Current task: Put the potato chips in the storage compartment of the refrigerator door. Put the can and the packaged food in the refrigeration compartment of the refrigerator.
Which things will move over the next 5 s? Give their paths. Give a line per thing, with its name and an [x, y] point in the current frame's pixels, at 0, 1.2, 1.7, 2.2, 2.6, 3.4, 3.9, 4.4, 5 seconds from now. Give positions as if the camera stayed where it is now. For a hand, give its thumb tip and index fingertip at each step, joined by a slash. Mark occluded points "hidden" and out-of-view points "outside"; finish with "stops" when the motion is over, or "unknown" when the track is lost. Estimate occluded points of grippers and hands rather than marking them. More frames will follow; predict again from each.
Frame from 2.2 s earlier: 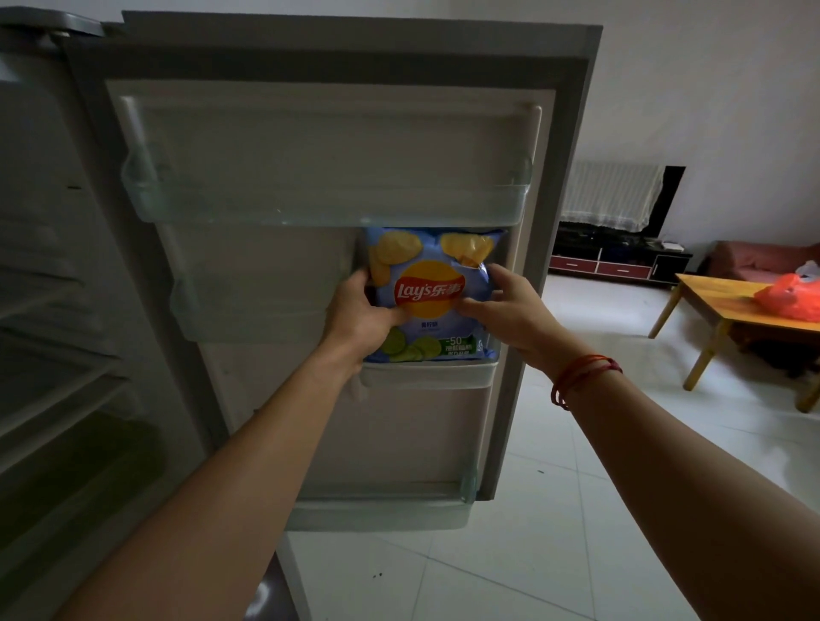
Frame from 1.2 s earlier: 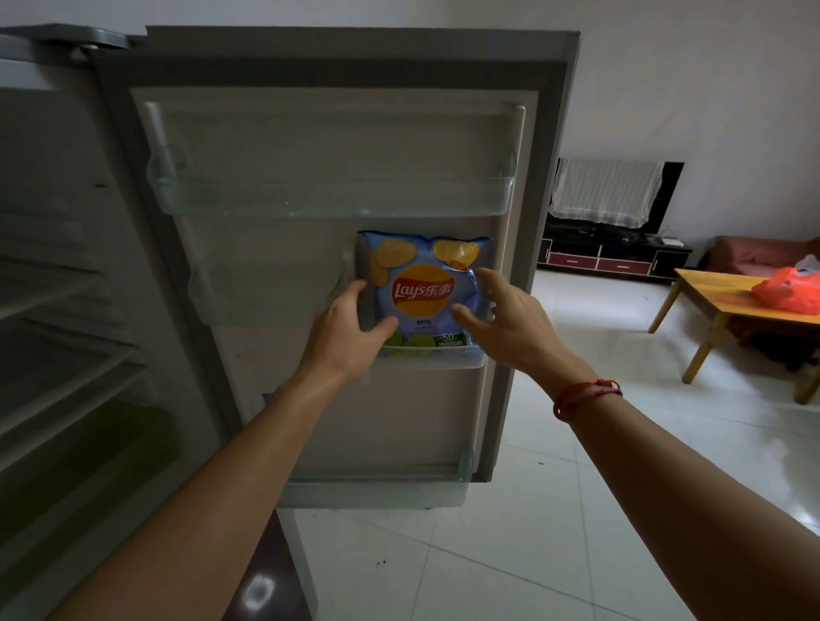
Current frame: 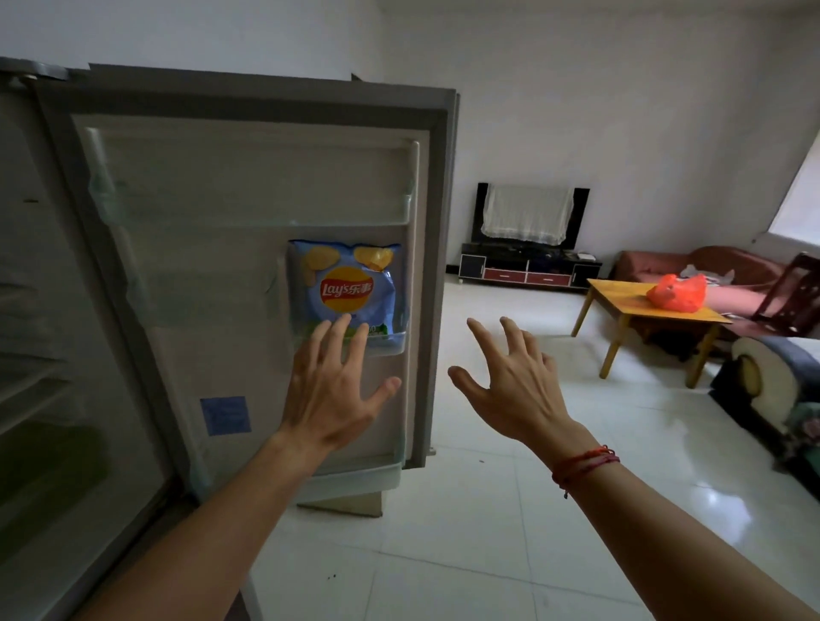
left hand: [395, 376]/[359, 331] [716, 486]/[676, 410] [770, 465]/[727, 398] [727, 373]/[705, 339] [716, 336]/[699, 312] [732, 291]/[717, 276] [710, 272]/[699, 263] [719, 268]/[709, 260] [731, 256]/[720, 251]
right hand: [452, 365]/[472, 316] outside outside [794, 392]/outside [766, 348]/[795, 327] [766, 298]/[782, 285] [742, 278]/[753, 268] [744, 271]/[754, 265] [751, 263]/[756, 257]

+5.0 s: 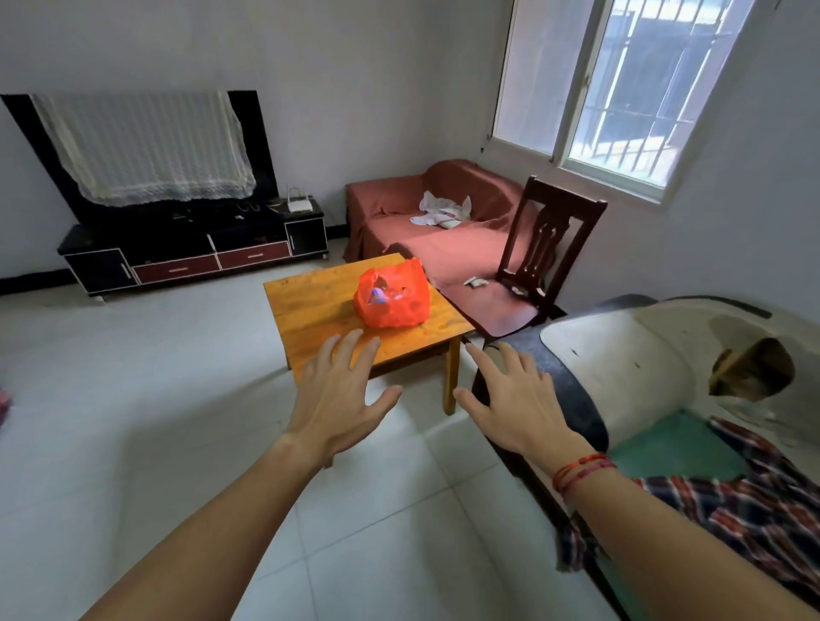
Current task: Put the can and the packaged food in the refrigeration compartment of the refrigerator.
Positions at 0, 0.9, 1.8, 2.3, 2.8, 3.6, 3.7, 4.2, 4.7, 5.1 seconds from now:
red plastic shopping bag: [392, 294] [392, 294] [392, 294] [392, 294] [388, 282] [387, 270] [387, 269] [390, 258] stops
left hand: [398, 383]/[374, 341] [387, 269]/[375, 257] [396, 253]/[384, 245] [398, 256]/[390, 250] [391, 280]/[389, 277] [375, 269]/[368, 268] [377, 274]/[372, 277] [389, 292]/[368, 299] [389, 295]/[371, 297] [395, 291]/[378, 289]
right hand: [459, 387]/[471, 343] [411, 267]/[419, 248] [410, 249]/[411, 237] [401, 252]/[402, 242] [401, 269]/[396, 260] [401, 273]/[402, 265] [398, 274]/[400, 272] [379, 277]/[384, 282] [380, 279]/[387, 279] [388, 267]/[396, 271]

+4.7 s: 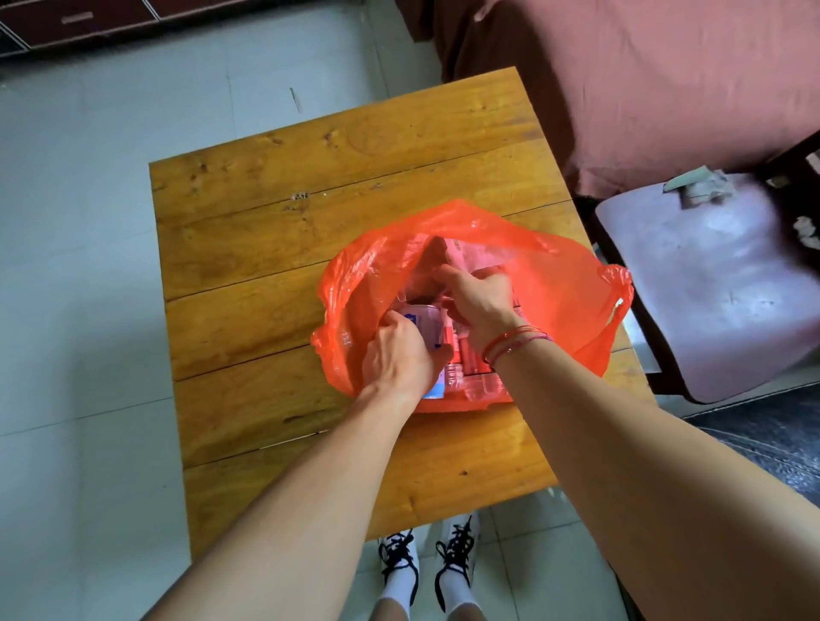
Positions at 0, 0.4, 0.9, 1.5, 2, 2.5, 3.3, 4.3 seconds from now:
purple and blue drink can: [424, 343] [430, 366] [463, 413] hidden hidden hidden hidden hidden
white and brown food packet: [451, 262] [467, 279] [625, 251] hidden hidden hidden hidden hidden
left hand: [449, 341]/[394, 321] [467, 377]/[414, 335] [562, 473]/[458, 361] unknown
right hand: [430, 274]/[453, 278] [463, 263]/[489, 265] [647, 240]/[665, 259] unknown

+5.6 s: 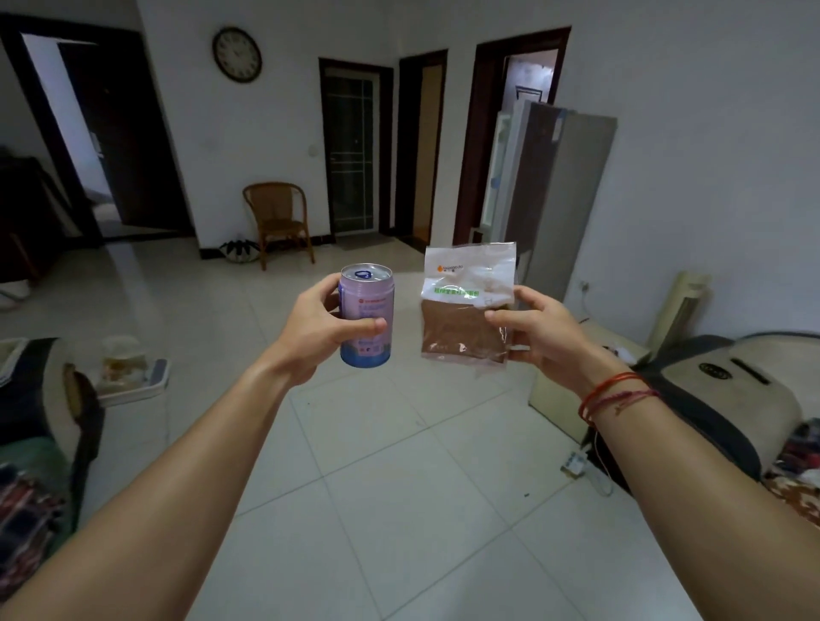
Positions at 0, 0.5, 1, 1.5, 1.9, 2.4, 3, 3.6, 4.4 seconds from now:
purple and blue drink can: [366, 315] [349, 261] [361, 230] [383, 202] [378, 195] [386, 184] [420, 179] [461, 173] [506, 149]
white and brown food packet: [468, 303] [416, 258] [409, 230] [421, 203] [412, 196] [415, 184] [443, 181] [478, 175] [521, 149]
left hand: [386, 324]/[373, 282] [363, 264]/[354, 238] [370, 231]/[364, 214] [389, 205]/[384, 191] [383, 198]/[379, 187] [391, 186]/[388, 176] [423, 178]/[423, 174] [461, 176]/[465, 169] [507, 152]/[510, 145]
right hand: [483, 319]/[483, 298] [425, 265]/[425, 252] [416, 235]/[416, 226] [426, 206]/[425, 198] [417, 198]/[416, 192] [418, 187]/[419, 182] [446, 183]/[447, 180] [480, 178]/[483, 174] [522, 152]/[526, 149]

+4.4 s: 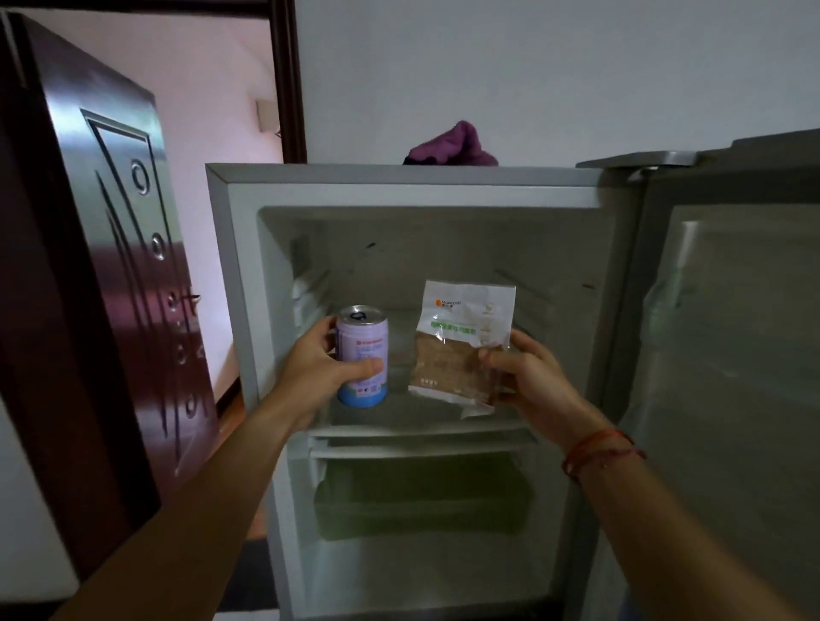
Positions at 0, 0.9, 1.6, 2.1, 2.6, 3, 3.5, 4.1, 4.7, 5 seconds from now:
purple and blue drink can: [363, 356] [374, 297] [381, 302] stops
white and brown food packet: [463, 344] [441, 293] stops
left hand: [377, 369]/[364, 328] [387, 301]/[376, 280] [392, 305]/[382, 287] [393, 308]/[383, 290] [392, 305]/[383, 289] [389, 313]/[366, 286] [383, 339]/[358, 303] [379, 368]/[349, 323] [263, 536]/[248, 435] outside/[221, 502]
right hand: [481, 361]/[474, 337] [455, 299]/[457, 280] [453, 301]/[452, 285] [450, 311]/[445, 288] [451, 308]/[473, 283] [436, 316]/[459, 285] [429, 331]/[450, 293] [428, 357]/[449, 314] [364, 508]/[408, 418] outside/[445, 505]

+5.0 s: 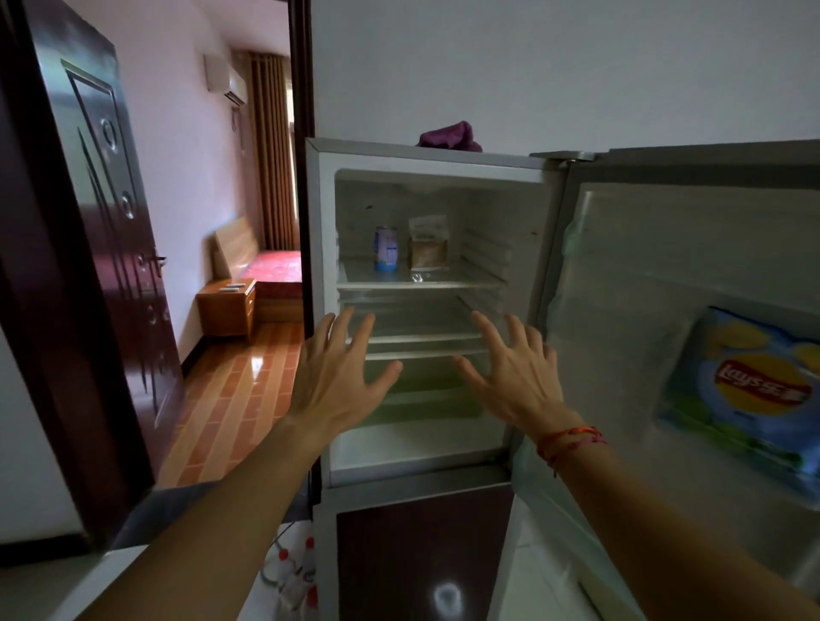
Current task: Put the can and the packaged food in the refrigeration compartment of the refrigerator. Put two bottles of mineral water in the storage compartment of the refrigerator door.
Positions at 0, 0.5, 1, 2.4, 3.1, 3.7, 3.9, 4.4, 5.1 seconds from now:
left hand: [398, 361]/[369, 314] [449, 392]/[415, 339] [642, 439]/[599, 373] unknown
right hand: [456, 355]/[477, 309] [507, 380]/[528, 326] [696, 434]/[720, 372] unknown

